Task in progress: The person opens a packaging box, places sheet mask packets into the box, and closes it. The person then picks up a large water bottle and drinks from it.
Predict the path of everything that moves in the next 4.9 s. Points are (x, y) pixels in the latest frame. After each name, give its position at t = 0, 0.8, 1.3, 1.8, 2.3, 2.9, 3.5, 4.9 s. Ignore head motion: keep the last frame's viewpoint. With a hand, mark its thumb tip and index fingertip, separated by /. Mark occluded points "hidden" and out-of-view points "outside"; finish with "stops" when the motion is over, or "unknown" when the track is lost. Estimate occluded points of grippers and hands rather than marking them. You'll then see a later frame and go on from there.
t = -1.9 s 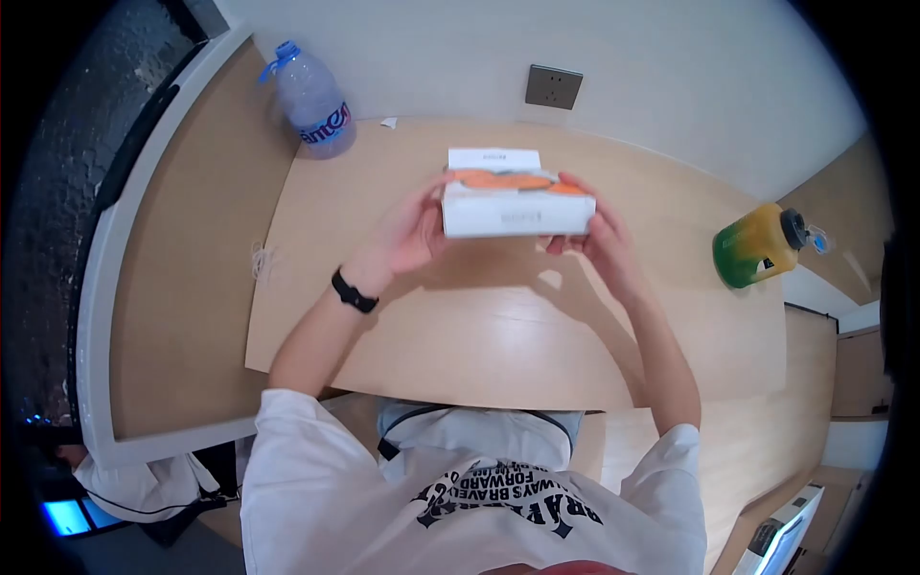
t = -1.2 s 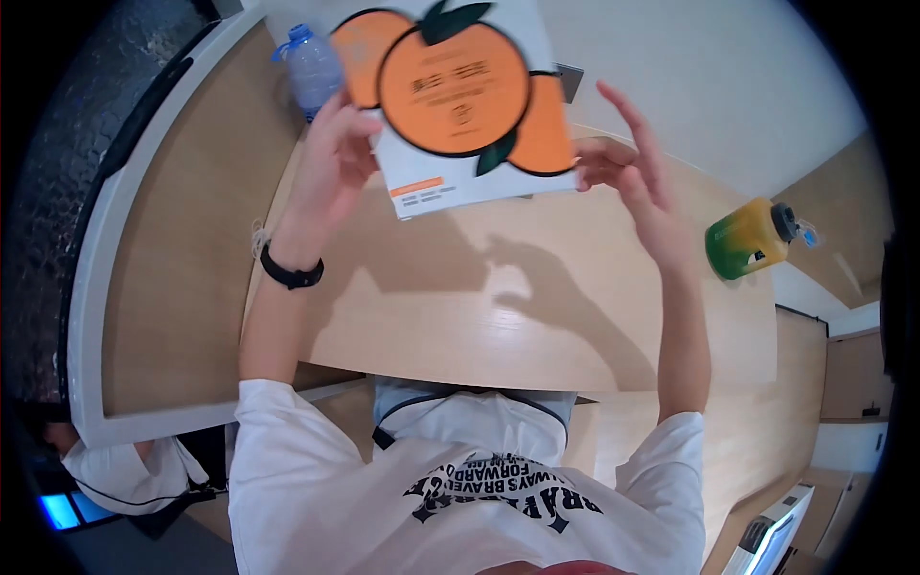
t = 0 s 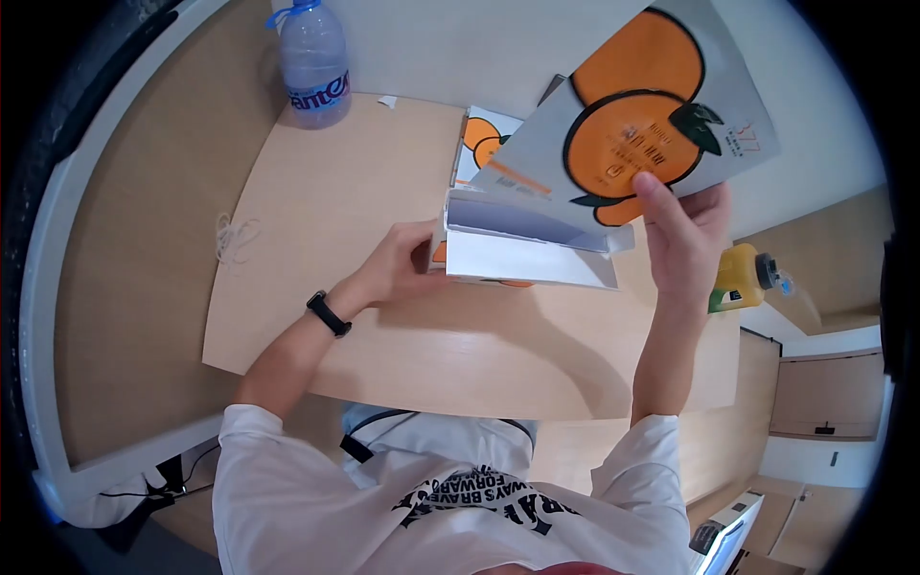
white packaging box with orange print: (523, 252) (526, 281) (526, 288) (522, 287) (529, 277) (529, 280) (521, 272) (526, 286)
orange-print sheet mask packet: (484, 145) (498, 160) (604, 137) (628, 225) hidden hidden hidden hidden
orange-print sheet mask packet: hidden hidden (494, 160) (494, 160) (494, 160) (529, 168) (668, 181) hidden
orange-print sheet mask packet: hidden hidden hidden hidden hidden (480, 155) (480, 155) (526, 152)
right hand: (645, 177)/(658, 142) (524, 168)/(553, 150) (620, 164)/(627, 149) (631, 273)/(659, 229) (696, 172)/(664, 142) (542, 174)/(568, 146) (710, 231)/(718, 170) (546, 175)/(566, 140)

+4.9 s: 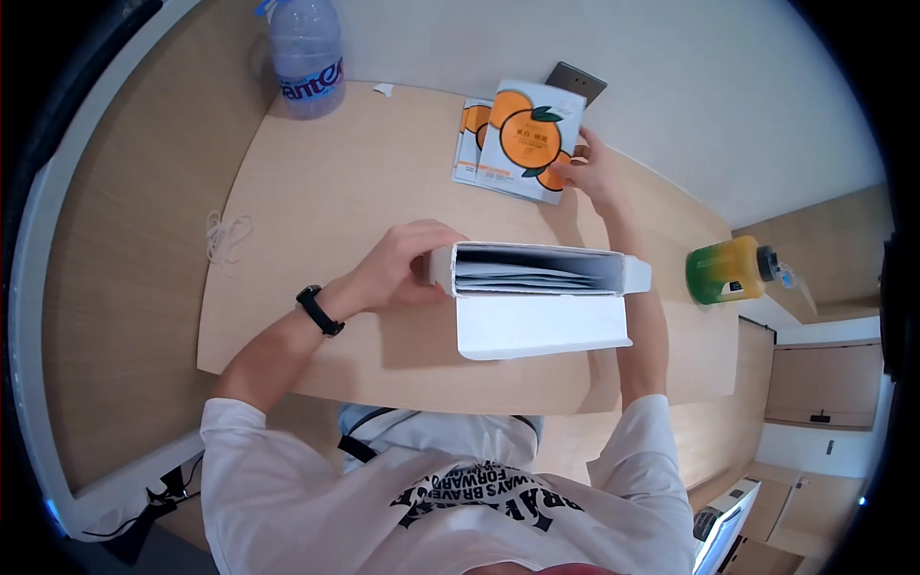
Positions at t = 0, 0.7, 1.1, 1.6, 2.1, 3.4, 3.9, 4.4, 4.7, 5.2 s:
white packaging box with orange print: (536, 280) (531, 273) (532, 272) (533, 270) (538, 268) (534, 277) (540, 271) (534, 266) (531, 262) (529, 271)
orange-print sheet mask packet: (529, 141) (669, 211) (620, 202) hidden hidden hidden hidden hidden hidden hidden
orange-print sheet mask packet: (473, 142) (473, 142) (473, 142) (473, 142) (543, 143) hidden hidden hidden hidden hidden
orange-print sheet mask packet: hidden hidden hidden hidden (490, 148) (490, 148) (514, 166) (567, 159) (725, 136) (608, 189)
right hand: (550, 165)/(570, 129) (651, 261)/(671, 223) (629, 259)/(653, 217) (561, 134)/(569, 121) (563, 156)/(579, 126) (537, 145)/(534, 133) (530, 195)/(530, 129) (585, 178)/(587, 152) (726, 177)/(735, 145) (620, 244)/(630, 198)

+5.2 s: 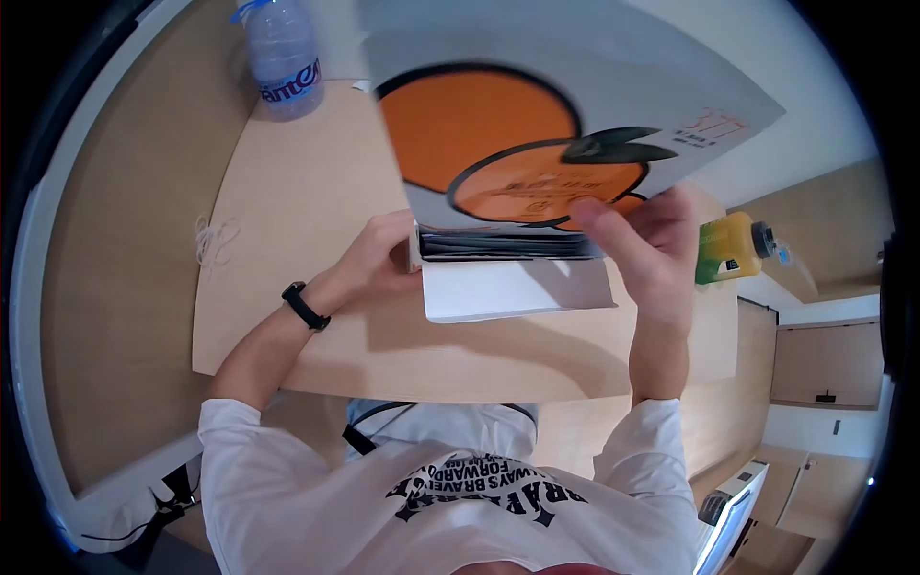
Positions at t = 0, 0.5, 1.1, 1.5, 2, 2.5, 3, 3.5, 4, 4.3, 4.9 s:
orange-print sheet mask packet: (546, 151) (609, 145) (600, 155) (611, 161) (553, 175) (536, 169) (557, 168) (566, 165) (525, 215) (500, 215) (473, 211)
right hand: (586, 215)/(592, 166) (633, 201)/(642, 152) (620, 219)/(638, 175) (632, 234)/(659, 191) (599, 240)/(618, 190) (596, 228)/(600, 178) (602, 228)/(611, 187) (601, 220)/(607, 188) (570, 243)/(571, 200) (575, 235)/(570, 212) (529, 301)/(541, 238)

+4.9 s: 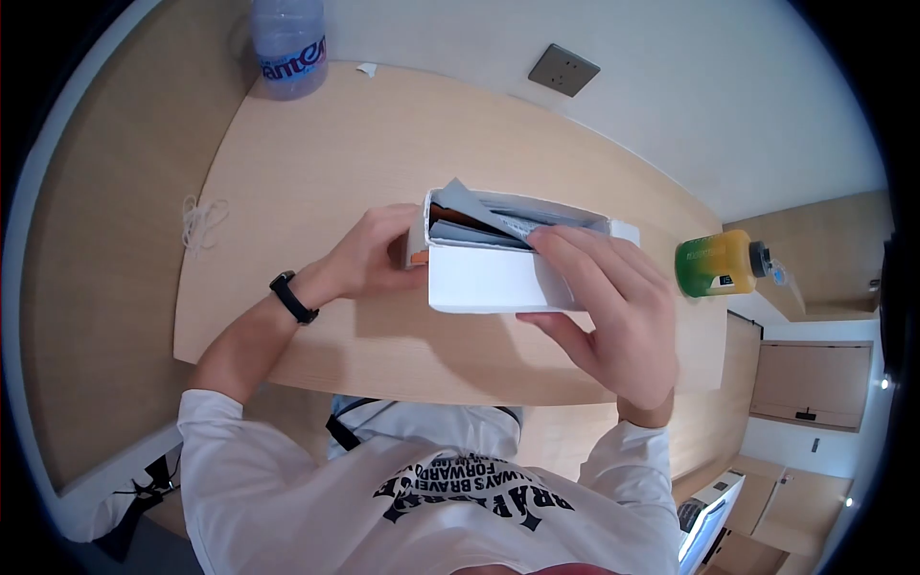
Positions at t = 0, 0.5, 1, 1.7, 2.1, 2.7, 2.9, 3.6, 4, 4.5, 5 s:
white packaging box with orange print: (509, 244) (481, 251) (490, 228) (420, 179) (430, 175) (465, 172) (461, 172) (432, 172) stops
orange-print sheet mask packet: (492, 214) (469, 222) hidden hidden hidden hidden hidden hidden hidden hidden hidden
large yellow-green water bottle: (719, 264) (719, 264) (719, 264) (719, 264) (719, 264) (718, 258) (703, 248) (569, 380) (583, 388) (576, 391) (584, 384)
left hand: (432, 267)/(441, 232) (434, 269)/(446, 233) (433, 269)/(444, 232) (401, 224)/(387, 193) (405, 216)/(391, 195) (429, 217)/(425, 204) (422, 220)/(420, 203) (410, 214)/(399, 192) stops
right hand: (536, 311)/(556, 248) (534, 299)/(516, 241) (515, 267)/(487, 224) (649, 259)/(655, 250) (658, 258)/(658, 247) (725, 260)/(709, 260) (702, 247)/(695, 252) (605, 382)/(600, 369) (626, 387)/(622, 380) (616, 387)/(611, 380) (626, 383)/(617, 372)

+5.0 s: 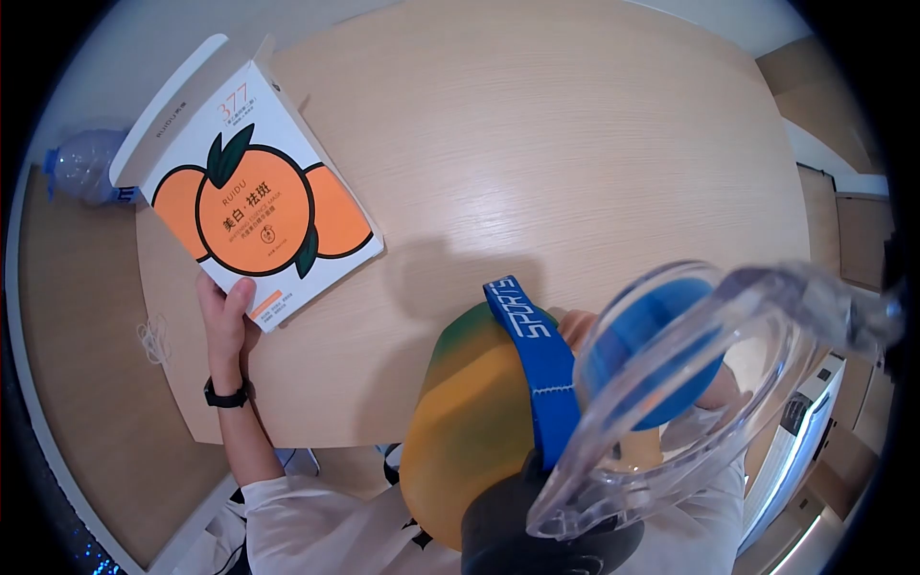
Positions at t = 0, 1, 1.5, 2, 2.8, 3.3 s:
white packaging box with orange print: (254, 200) (255, 201) (255, 201) (254, 201) (260, 196) (248, 218)
large yellow-green water bottle: (510, 438) (511, 437) (515, 436) (515, 434) (598, 278) (688, 74)
right hand: (582, 439)/(577, 407) (576, 435)/(576, 405) (574, 432)/(576, 404) (571, 430)/(565, 403) (625, 285)/(608, 265) (707, 106)/(706, 98)

